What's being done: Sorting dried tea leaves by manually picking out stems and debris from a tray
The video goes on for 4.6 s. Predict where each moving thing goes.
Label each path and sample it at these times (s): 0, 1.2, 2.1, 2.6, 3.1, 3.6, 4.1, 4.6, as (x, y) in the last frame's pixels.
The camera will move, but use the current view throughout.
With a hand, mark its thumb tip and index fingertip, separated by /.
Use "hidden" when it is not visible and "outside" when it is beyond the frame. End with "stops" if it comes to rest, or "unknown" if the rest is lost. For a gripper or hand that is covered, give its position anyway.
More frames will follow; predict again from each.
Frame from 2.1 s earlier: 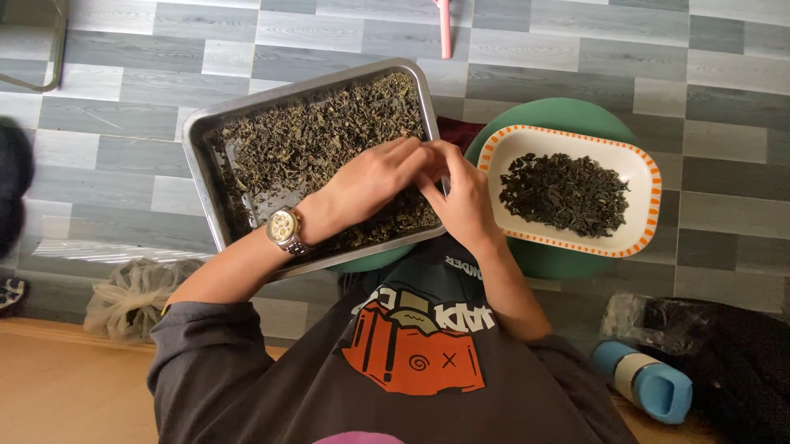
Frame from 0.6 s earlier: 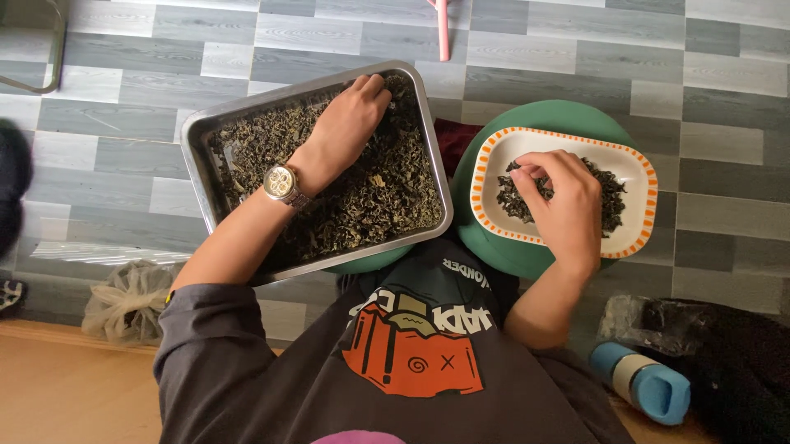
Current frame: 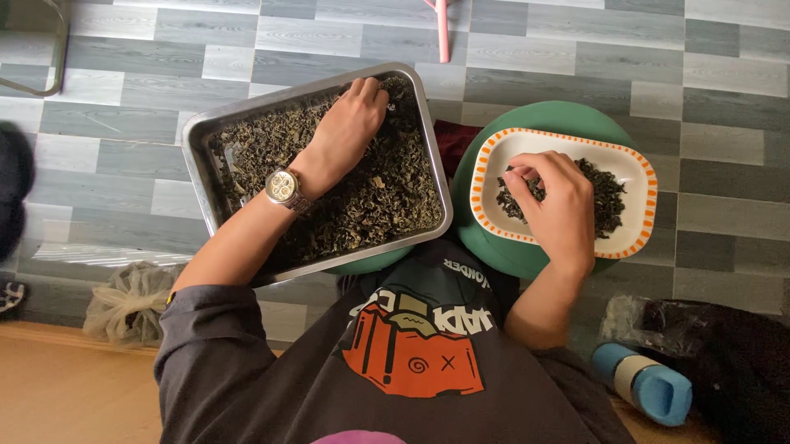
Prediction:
dried tea leaf with stem: hidden hidden (386, 194) (429, 182) (542, 171) (555, 175) (564, 185) hidden
left hand: (352, 118)/(378, 106) (361, 204)/(365, 198) (382, 199)/(381, 199) (429, 189)/(427, 191) (533, 175)/(535, 166) (551, 179)/(551, 175) (559, 200)/(554, 198) (490, 195)/(478, 191)
right hand: (510, 171)/(513, 170) (396, 203)/(394, 192) (387, 197)/(375, 195) (430, 185)/(421, 180) (552, 173)/(540, 167) (563, 175)/(563, 170) (575, 182)/(573, 182) (552, 165)/(540, 166)

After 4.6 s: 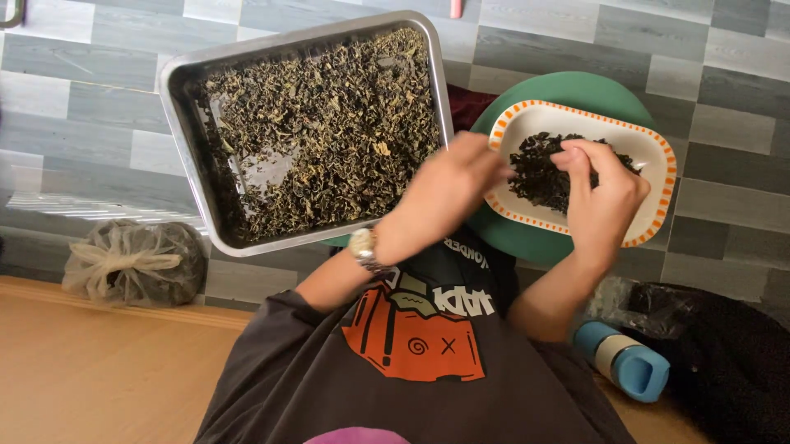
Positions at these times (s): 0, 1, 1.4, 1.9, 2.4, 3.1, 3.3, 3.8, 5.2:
dried tea leaf with stem: hidden hidden hidden (388, 136) (391, 144) (393, 145) (391, 143) (392, 152) hidden
left hand: (509, 175)/(497, 170) (403, 169)/(385, 149) (401, 170)/(385, 150) (383, 149)/(382, 127) (383, 151)/(388, 132) (389, 151)/(397, 136) (380, 151)/(387, 144) (388, 158)/(387, 153) (359, 151)/(359, 147)
right hand: (579, 146)/(565, 146) (422, 151)/(413, 136) (418, 144)/(408, 131) (397, 145)/(396, 126) (393, 145)/(396, 132) (396, 147)/(399, 136) (395, 144)/(396, 139) (396, 144)/(384, 148) (434, 150)/(436, 141)

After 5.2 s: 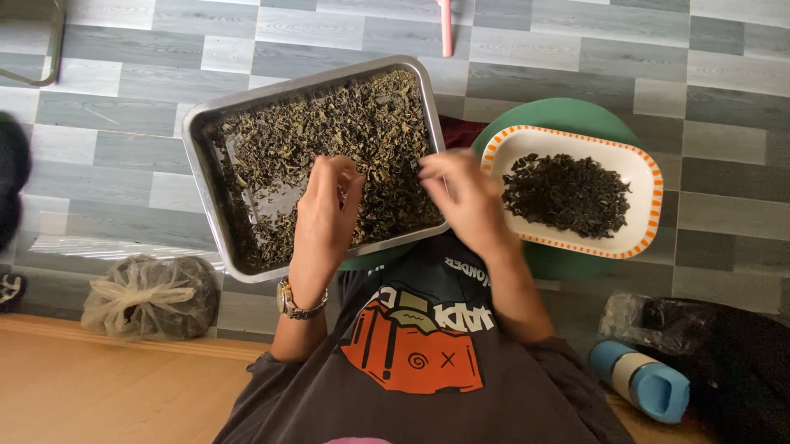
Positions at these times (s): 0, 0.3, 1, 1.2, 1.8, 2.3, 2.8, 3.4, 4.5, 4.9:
dark dried tea leaf: hidden hidden hidden hidden hidden (403, 170) (440, 170) hidden hidden hidden
left hand: (356, 178)/(356, 175) (389, 198)/(381, 174) (352, 174)/(340, 178) (359, 180)/(346, 180) (372, 186)/(359, 180) (380, 186)/(375, 177) (385, 195)/(374, 184) (355, 195)/(345, 181) (364, 190)/(352, 190) (370, 192)/(360, 189)
right hand: (426, 175)/(426, 167) (405, 180)/(355, 164) (428, 163)/(426, 153) (426, 165)/(426, 153) (419, 165)/(423, 164) (405, 170)/(407, 174) (441, 168)/(441, 166) (540, 160)/(543, 156) (400, 163)/(400, 162) (410, 164)/(406, 158)

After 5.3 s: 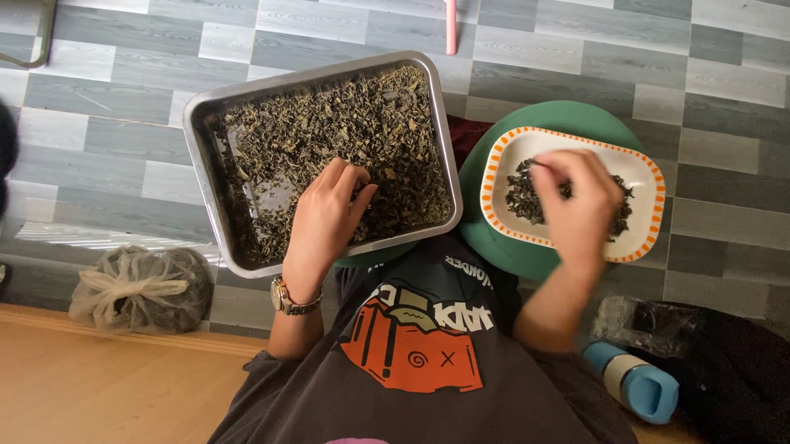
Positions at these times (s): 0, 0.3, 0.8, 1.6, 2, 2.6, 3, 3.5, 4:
left hand: (375, 188)/(364, 184) (382, 196)/(371, 185) (386, 201)/(380, 188) (392, 205)/(383, 191) (391, 203)/(383, 190) (402, 187)/(399, 169) (389, 178)/(390, 170) (394, 179)/(392, 174) (391, 178)/(391, 178)
right hand: (536, 163)/(537, 161) (581, 174)/(580, 163) (426, 172)/(424, 155) (438, 163)/(422, 156) (425, 166)/(415, 155) (401, 177)/(403, 164) (405, 172)/(408, 160) (404, 172)/(407, 162) (398, 174)/(401, 168)

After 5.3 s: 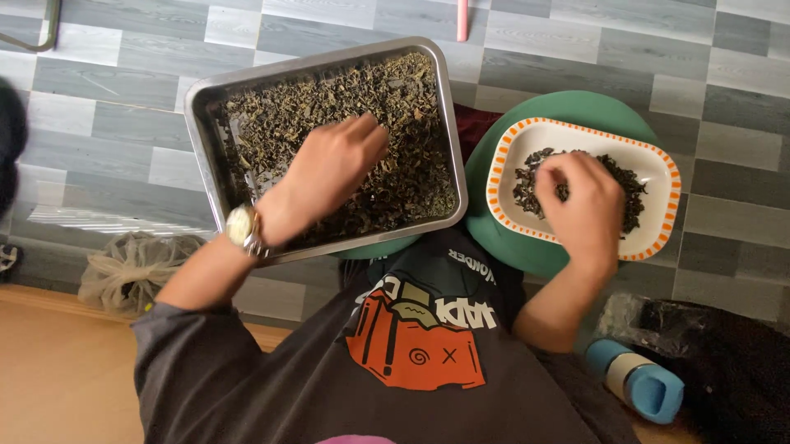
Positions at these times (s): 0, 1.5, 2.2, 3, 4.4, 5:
left hand: (379, 145)/(376, 149) (376, 179)/(385, 175) (401, 191)/(402, 185) (402, 194)/(406, 193) (372, 190)/(369, 169) (368, 197)/(365, 175)
right hand: (545, 169)/(544, 175) (468, 182)/(473, 165) (408, 184)/(398, 174) (409, 190)/(409, 182) (401, 189)/(392, 170) (431, 154)/(428, 118)

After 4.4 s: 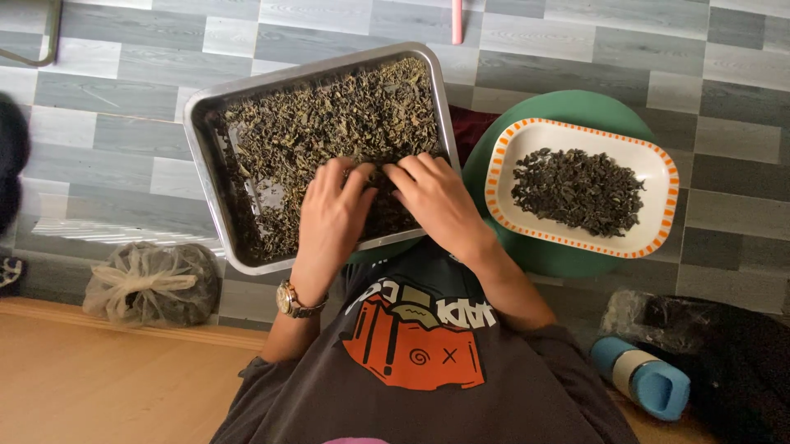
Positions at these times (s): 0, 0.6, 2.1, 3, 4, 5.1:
left hand: (370, 193)/(366, 172) (366, 199)/(363, 178) (370, 200)/(364, 183) (380, 167)/(379, 158) (373, 165)/(374, 157) (445, 267)/(443, 270)
right hand: (398, 191)/(389, 172) (428, 155)/(423, 119) (394, 147)/(391, 143) (386, 164)/(383, 159) (392, 162)/(390, 153) (454, 151)/(450, 155)

